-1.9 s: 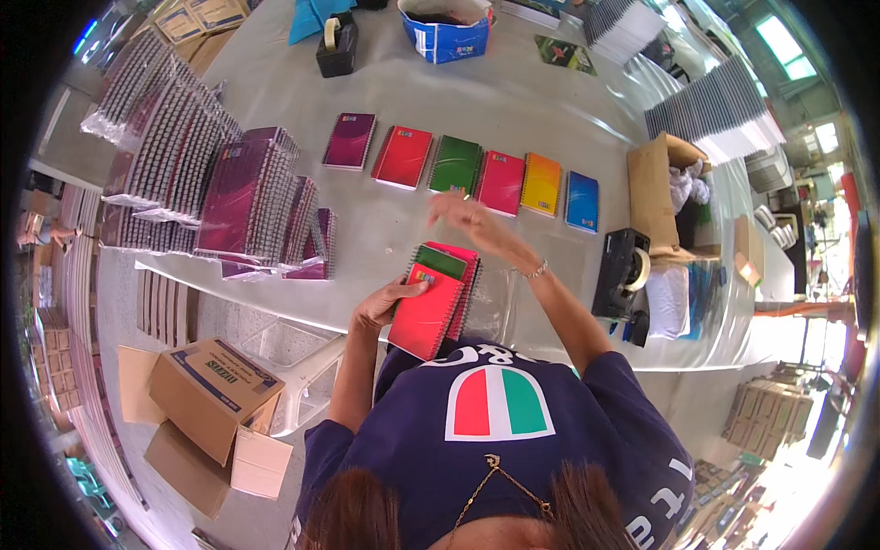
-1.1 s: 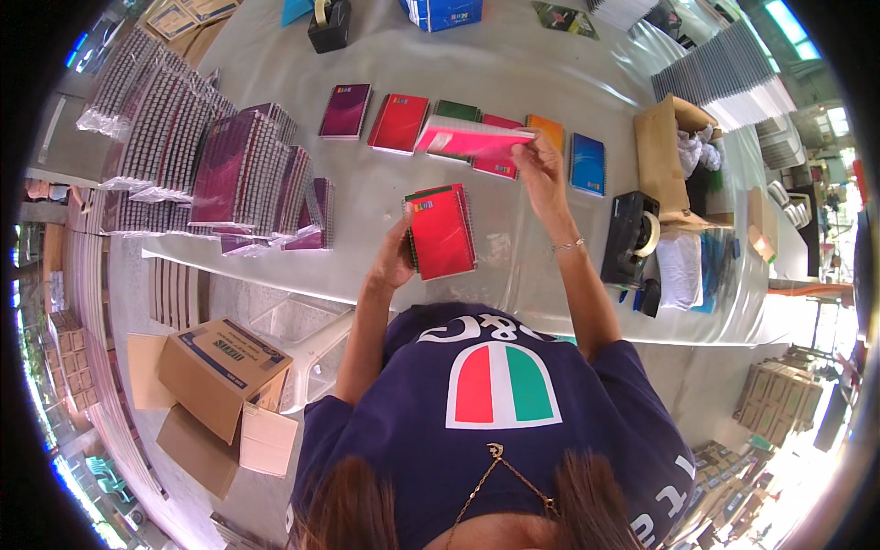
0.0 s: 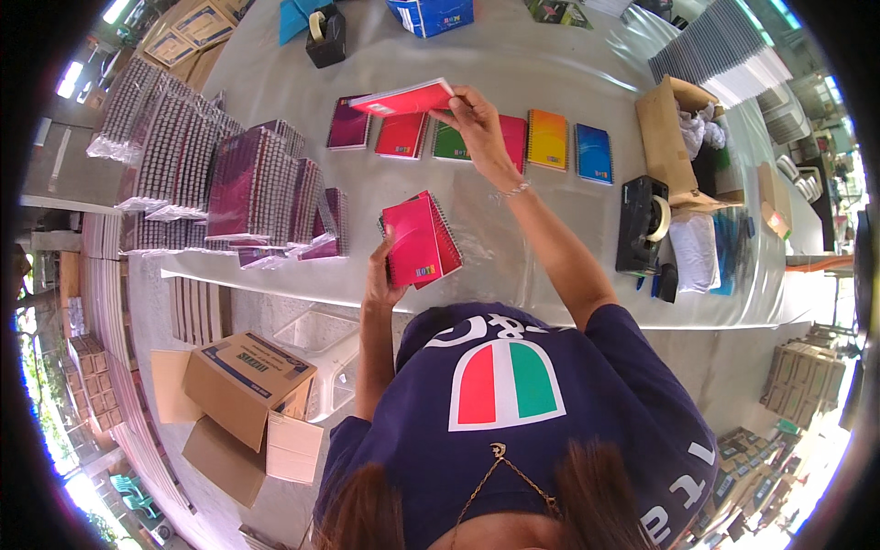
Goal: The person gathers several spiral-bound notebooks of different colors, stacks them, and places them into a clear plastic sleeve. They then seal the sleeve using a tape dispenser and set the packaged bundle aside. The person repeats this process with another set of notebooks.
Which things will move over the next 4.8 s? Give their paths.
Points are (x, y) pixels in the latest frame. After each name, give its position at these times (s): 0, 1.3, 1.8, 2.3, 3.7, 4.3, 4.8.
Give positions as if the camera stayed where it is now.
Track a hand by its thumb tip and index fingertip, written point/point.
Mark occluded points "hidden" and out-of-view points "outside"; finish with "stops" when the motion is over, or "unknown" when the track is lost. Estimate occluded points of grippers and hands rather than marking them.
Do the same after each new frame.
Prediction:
stack of assorted spiral notebooks: (424, 241) (462, 261) (464, 259) hidden (452, 267) hidden hidden
red spiral notebook: (403, 99) (454, 252) (452, 251) hidden (434, 259) hidden hidden
left hand: (387, 231)/(407, 226) (455, 248)/(469, 245) (450, 244)/(461, 241) unknown
right hand: (447, 99)/(435, 95) (479, 291)/(463, 281) (522, 237)/(504, 226) (562, 198)/(555, 191) (533, 162)/(536, 132) (535, 162)/(539, 145) (533, 160)/(536, 141)

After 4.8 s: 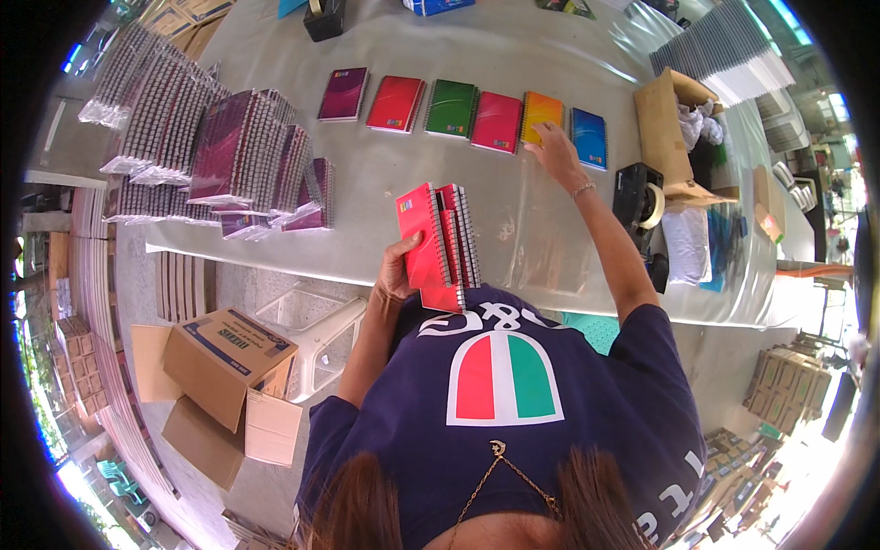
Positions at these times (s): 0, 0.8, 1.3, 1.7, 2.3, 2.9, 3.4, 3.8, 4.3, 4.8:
stack of assorted spiral notebooks: hidden (438, 236) (434, 231) (439, 234) (440, 231) (432, 225) (438, 226) (422, 243) (380, 274) (362, 272)
green spiral notebook: (451, 109) (451, 109) (437, 114) (452, 162) (424, 218) (415, 213) (421, 213) (406, 233) (363, 264) (348, 264)
right hand: (529, 143)/(533, 124) (447, 136)/(437, 111) (480, 113)/(474, 95) (494, 205)/(470, 189) (484, 148)/(489, 112) (496, 138)/(489, 119) (496, 138)/(493, 119) (457, 132)/(457, 114) (326, 128)/(323, 108) (330, 118)/(325, 98)

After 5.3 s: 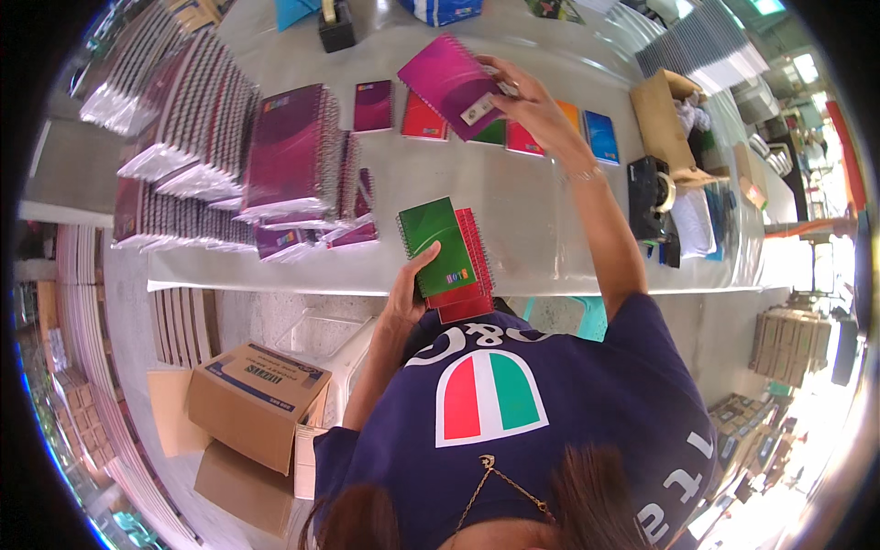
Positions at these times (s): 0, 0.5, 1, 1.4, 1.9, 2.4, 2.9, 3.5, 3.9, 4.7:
stack of assorted spiral notebooks: (448, 258) (549, 257) (586, 245) (582, 233) (563, 236) (565, 237) (572, 220) (558, 215) stops
green spiral notebook: (436, 247) (528, 225) hidden hidden hidden hidden hidden hidden hidden hidden
purple spiral notebook: (452, 87) (550, 250) hidden hidden hidden hidden hidden hidden hidden hidden
left hand: (433, 242)/(450, 241) (520, 225)/(538, 236) (550, 231)/(520, 208) (564, 265)/(547, 198) (547, 263)/(534, 212) (544, 258)/(538, 208) (560, 217)/(525, 193) (544, 212)/(520, 198) (547, 212)/(514, 194) (495, 226)/(475, 211)
right hand: (491, 99)/(481, 66) (574, 257)/(549, 248) (566, 270)/(577, 224) (565, 259)/(573, 211) (559, 264)/(562, 221) (558, 262)/(568, 222) (578, 238)/(565, 216) (564, 230)/(555, 216) (561, 228)/(563, 214) (593, 244)/(605, 235)

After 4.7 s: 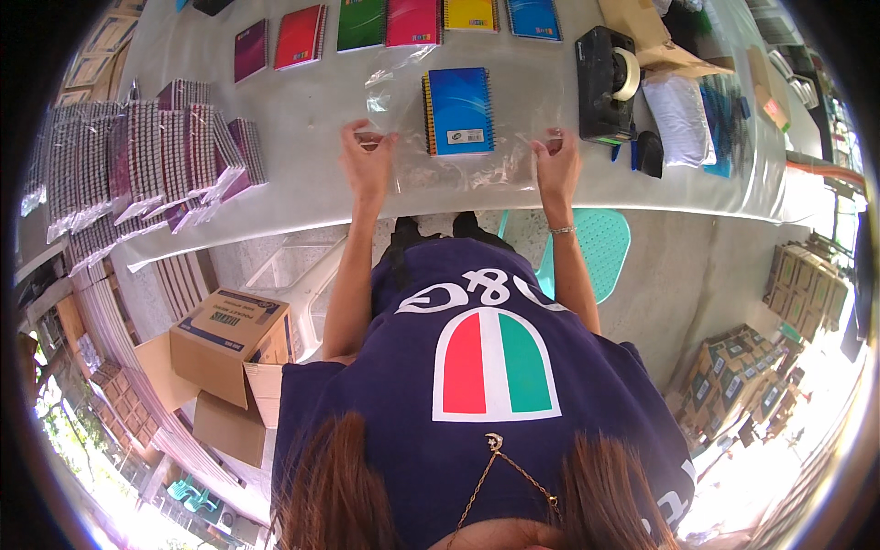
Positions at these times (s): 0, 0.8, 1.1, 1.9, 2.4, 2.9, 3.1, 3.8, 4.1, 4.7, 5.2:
left hand: (394, 136)/(372, 123) (392, 104)/(371, 87) (390, 101)/(375, 98) (393, 102)/(378, 99) (404, 105)/(379, 91) (394, 112)/(383, 97) (394, 121)/(376, 107) (387, 112)/(370, 99) (402, 115)/(383, 94) (404, 128)/(412, 101) (407, 127)/(398, 101)
right hand: (534, 143)/(552, 131) (532, 100)/(556, 84) (544, 92)/(551, 95) (548, 88)/(556, 90) (548, 88)/(559, 87) (553, 92)/(560, 89) (548, 92)/(557, 91) (551, 96)/(552, 96) (541, 97)/(549, 96) stops

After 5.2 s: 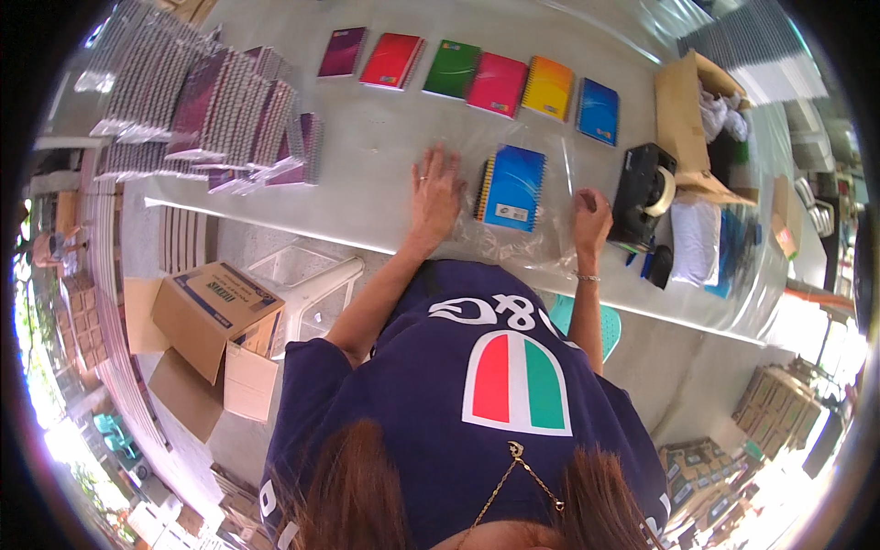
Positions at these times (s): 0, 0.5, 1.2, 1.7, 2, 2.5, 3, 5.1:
left hand: (457, 182)/(458, 155) (461, 184)/(465, 160) (378, 337)/(395, 306) (401, 350)/(403, 303) (400, 343)/(412, 310) (396, 346)/(411, 311) (360, 329)/(371, 297) (441, 190)/(419, 188)
right hand: (579, 196)/(584, 192) (576, 193)/(582, 192) (577, 198)/(579, 193) (574, 203)/(574, 197) (576, 202)/(575, 196) (578, 205)/(578, 196) (583, 203)/(583, 194) (565, 222)/(562, 221)

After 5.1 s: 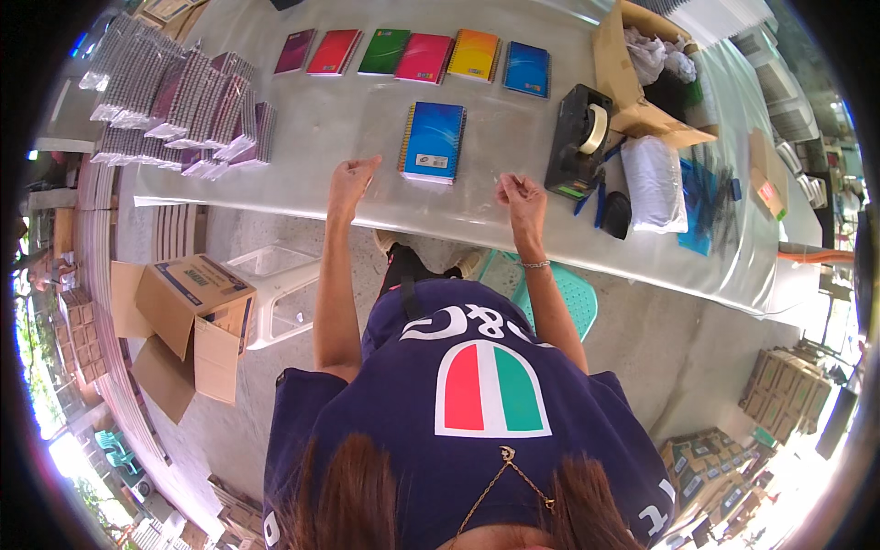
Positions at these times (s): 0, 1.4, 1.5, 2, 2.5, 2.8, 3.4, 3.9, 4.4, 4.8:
left hand: (379, 159)/(364, 163) (411, 117)/(406, 120) (413, 120)/(407, 122) (432, 139)/(427, 138) (413, 142)/(420, 132) (419, 164)/(429, 123) (437, 178)/(445, 126) (435, 168)/(442, 114) (428, 161)/(432, 133) (424, 158)/(428, 130)
right hand: (503, 178)/(502, 179) (485, 135)/(485, 144) (478, 134)/(477, 143) (448, 137)/(453, 142) (448, 139)/(452, 143) (451, 139)/(453, 142) (449, 137)/(452, 143) (440, 166)/(447, 126) (442, 161)/(449, 119) (594, 184)/(593, 191)

